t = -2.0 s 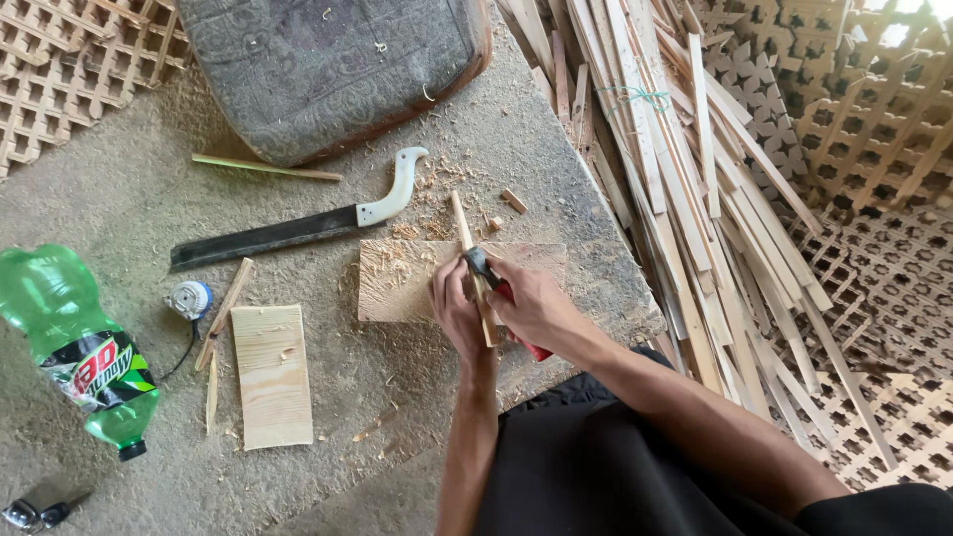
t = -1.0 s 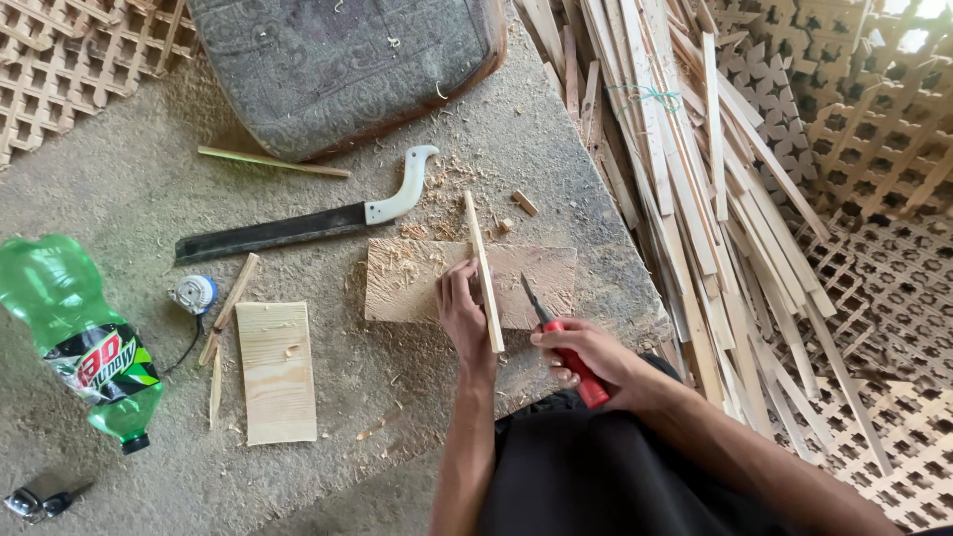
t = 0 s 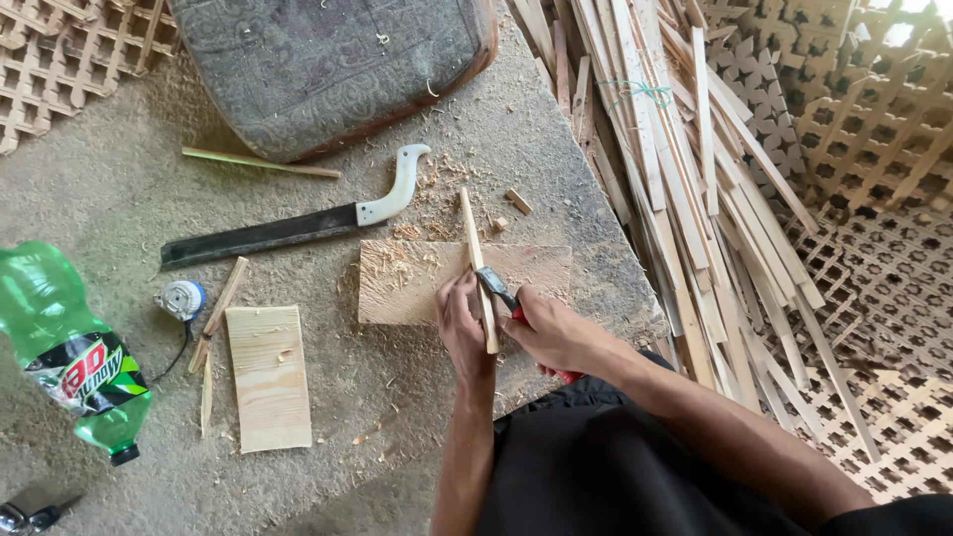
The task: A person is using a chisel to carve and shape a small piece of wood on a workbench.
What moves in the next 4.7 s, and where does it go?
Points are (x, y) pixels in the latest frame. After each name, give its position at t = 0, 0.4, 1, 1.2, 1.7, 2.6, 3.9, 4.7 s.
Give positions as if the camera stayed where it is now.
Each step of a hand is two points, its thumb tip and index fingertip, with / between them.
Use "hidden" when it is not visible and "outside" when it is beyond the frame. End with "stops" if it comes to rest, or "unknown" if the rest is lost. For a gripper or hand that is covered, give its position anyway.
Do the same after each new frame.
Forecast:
red-handled chisel: (523, 319) (527, 314) (517, 301) (518, 299) (524, 308) (520, 305) (536, 319) (539, 317)
right hand: (513, 319)/(522, 323) (516, 308)/(523, 324) (501, 294)/(510, 312) (500, 290)/(512, 310) (507, 301)/(521, 319) (505, 300)/(516, 315) (523, 331)/(525, 333) (523, 325)/(523, 333)

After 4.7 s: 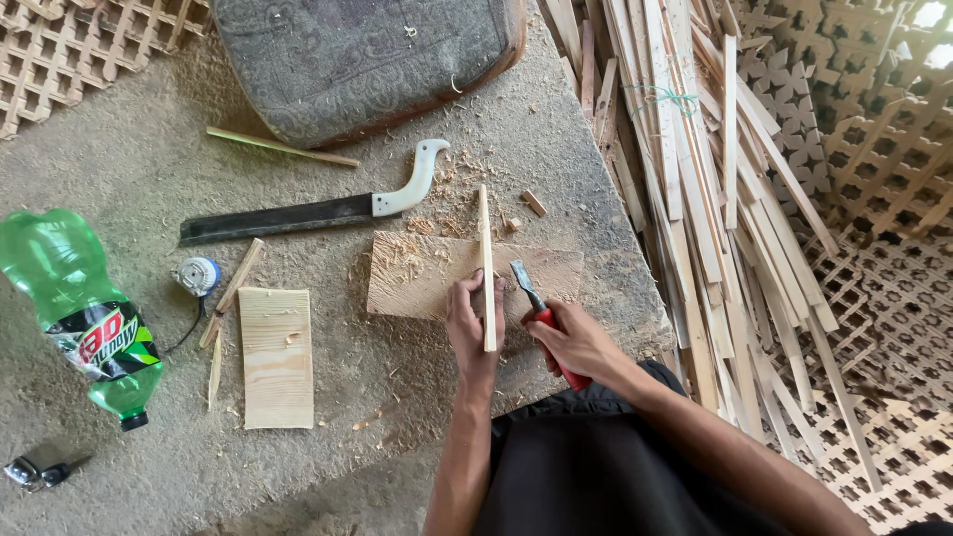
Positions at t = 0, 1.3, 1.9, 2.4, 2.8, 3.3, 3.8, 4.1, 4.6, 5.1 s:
red-handled chisel: (546, 320) (538, 317) (537, 315) (528, 312) (526, 306) (521, 301) (519, 288) (516, 291) (513, 262) (578, 319)
left hand: (501, 287)/(484, 287) (503, 288)/(483, 284) (502, 289)/(484, 288) (504, 288)/(492, 282) (495, 280)/(496, 270) (491, 279)/(495, 271) (490, 279)/(493, 268) (493, 277)/(492, 268) (496, 281)/(493, 274) (504, 280)/(478, 263)
right hand: (530, 326)/(530, 334) (523, 328)/(521, 333) (519, 313)/(517, 315) (513, 308)/(508, 275) (515, 299)/(509, 264) (507, 290)/(503, 258) (508, 281)/(498, 251) (507, 287)/(497, 251) (503, 250)/(500, 219) (569, 345)/(574, 278)

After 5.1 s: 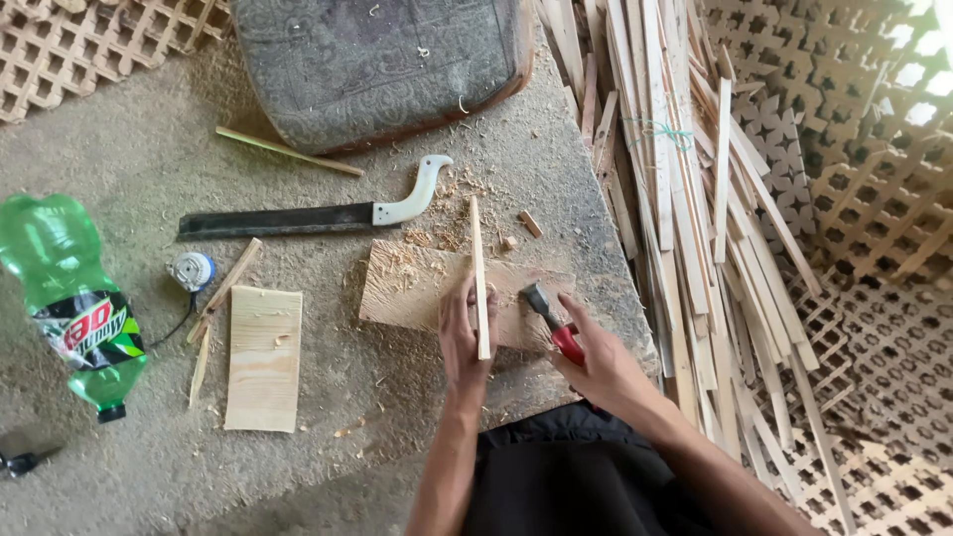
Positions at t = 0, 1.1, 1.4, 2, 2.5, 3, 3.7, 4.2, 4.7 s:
red-handled chisel: (564, 339) (537, 325) (535, 327) (535, 313) (535, 322) (530, 310) (580, 342) (550, 332) (543, 326)
left hand: (494, 297)/(471, 278) (492, 278)/(477, 259) (491, 282)/(479, 267) (491, 278)/(481, 271) (487, 279)/(480, 271) (484, 278)/(482, 270) (502, 268)/(485, 268) (498, 279)/(484, 273) (488, 275)/(481, 273)
right hand: (553, 365)/(562, 299) (511, 293)/(509, 317) (505, 294)/(508, 320) (506, 286)/(509, 312) (507, 295)/(511, 319) (507, 282)/(504, 304) (575, 353)/(571, 334) (555, 363)/(546, 326) (553, 348)/(550, 326)

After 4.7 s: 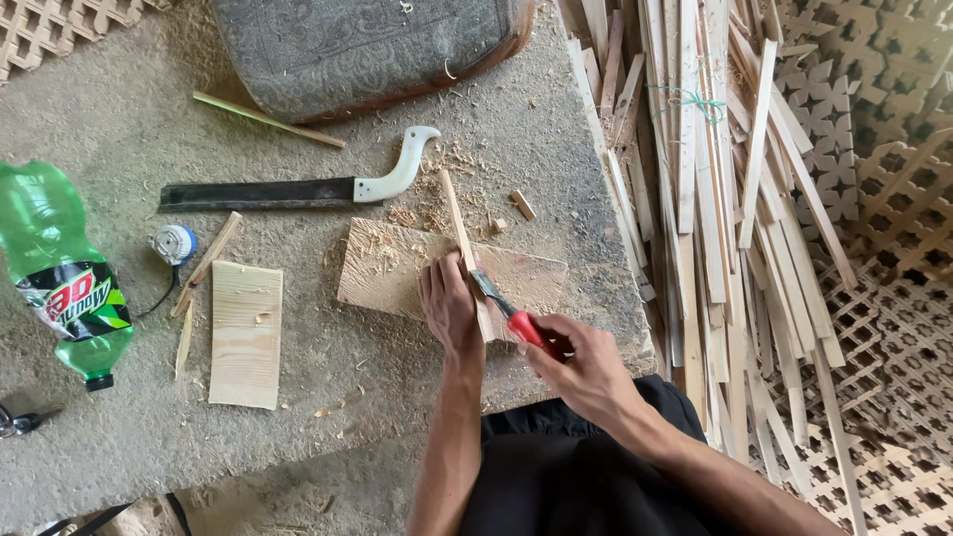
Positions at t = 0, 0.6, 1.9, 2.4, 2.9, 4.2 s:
red-handled chisel: (523, 325) (525, 325) (496, 292) (494, 302) (480, 268) (503, 313)
thin wooden stick workpiece: (466, 255) (466, 255) (462, 253) (461, 254) (458, 256) (428, 276)
left hand: (471, 263)/(464, 261) (475, 260)/(468, 269) (482, 277)/(463, 272) (471, 278)/(462, 271) (473, 270)/(462, 276) (429, 302)/(420, 274)
right hand: (530, 350)/(531, 324) (527, 340)/(528, 328) (493, 313)/(499, 301) (489, 322)/(501, 304) (474, 291)/(486, 288) (498, 343)/(510, 313)

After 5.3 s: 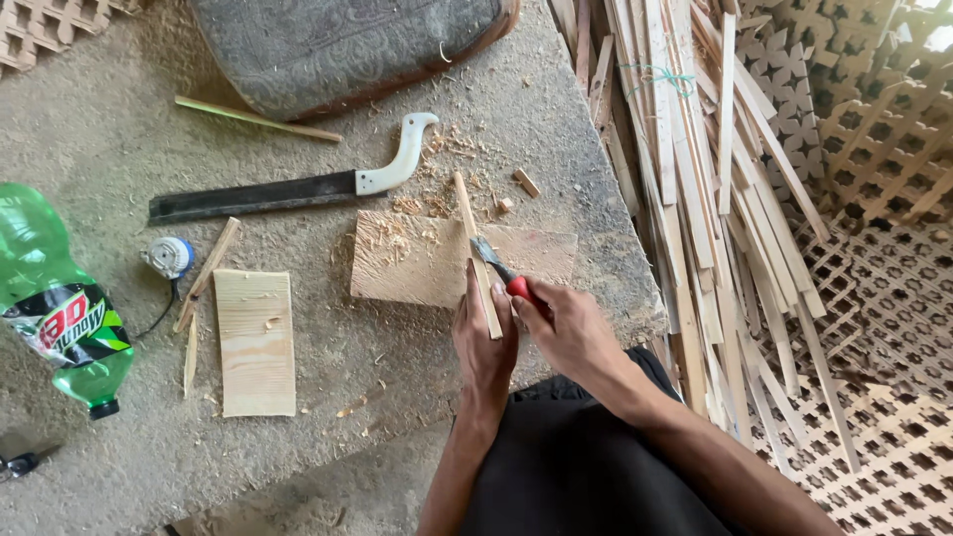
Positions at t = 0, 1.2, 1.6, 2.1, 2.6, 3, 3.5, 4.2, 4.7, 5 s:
red-handled chisel: (520, 287) (523, 280) (511, 265) (501, 264) (504, 259) (497, 258) (499, 256) (502, 267) (496, 253) (498, 258)
thin wooden stick workpiece: (476, 255) (483, 255) (475, 245) (463, 245) stops
left hand: (498, 294)/(474, 266) (504, 294)/(481, 270) (499, 280)/(474, 259) (482, 283)/(465, 265) (482, 282)/(466, 262) (483, 281)/(465, 261) (482, 280)/(464, 261) (480, 280)/(480, 279) stops
right hand: (523, 309)/(524, 289) (523, 299)/(529, 288) (506, 287)/(511, 274) (498, 288)/(504, 269) (503, 275)/(510, 252) (496, 275)/(500, 257) (493, 280)/(498, 257) (502, 288)/(505, 268) (495, 273)/(500, 253) (495, 284)/(501, 259)

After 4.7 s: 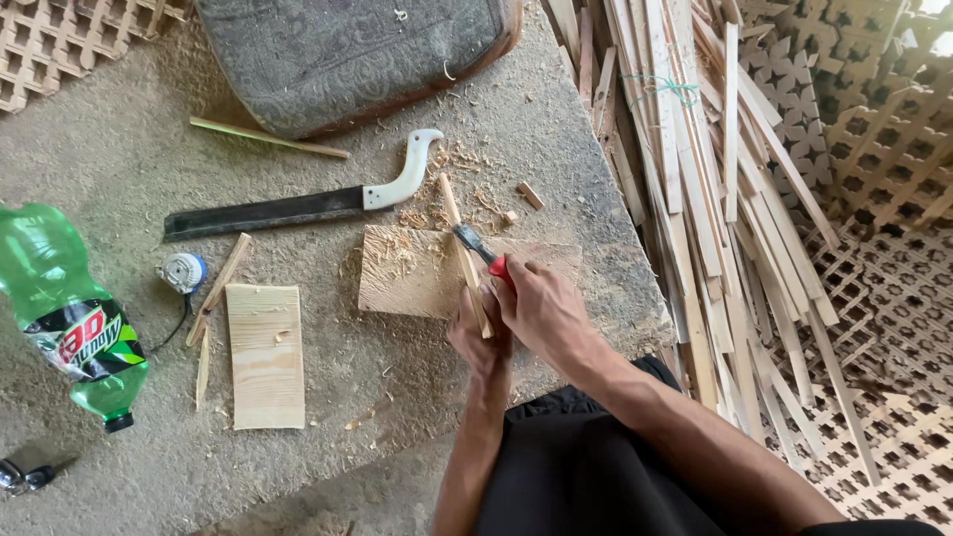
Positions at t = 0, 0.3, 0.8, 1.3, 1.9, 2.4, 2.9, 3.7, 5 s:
red-handled chisel: (500, 266) (503, 272) (500, 263) (505, 263) (499, 254) (496, 256) (496, 256) (493, 250) (497, 245)
right hand: (500, 287)/(504, 266) (500, 297)/(506, 273) (501, 278)/(504, 256) (509, 279)/(511, 254) (497, 270)/(505, 258) (489, 274)/(501, 270) (497, 268)/(504, 247) (491, 263)/(498, 243) (493, 268)/(500, 262)

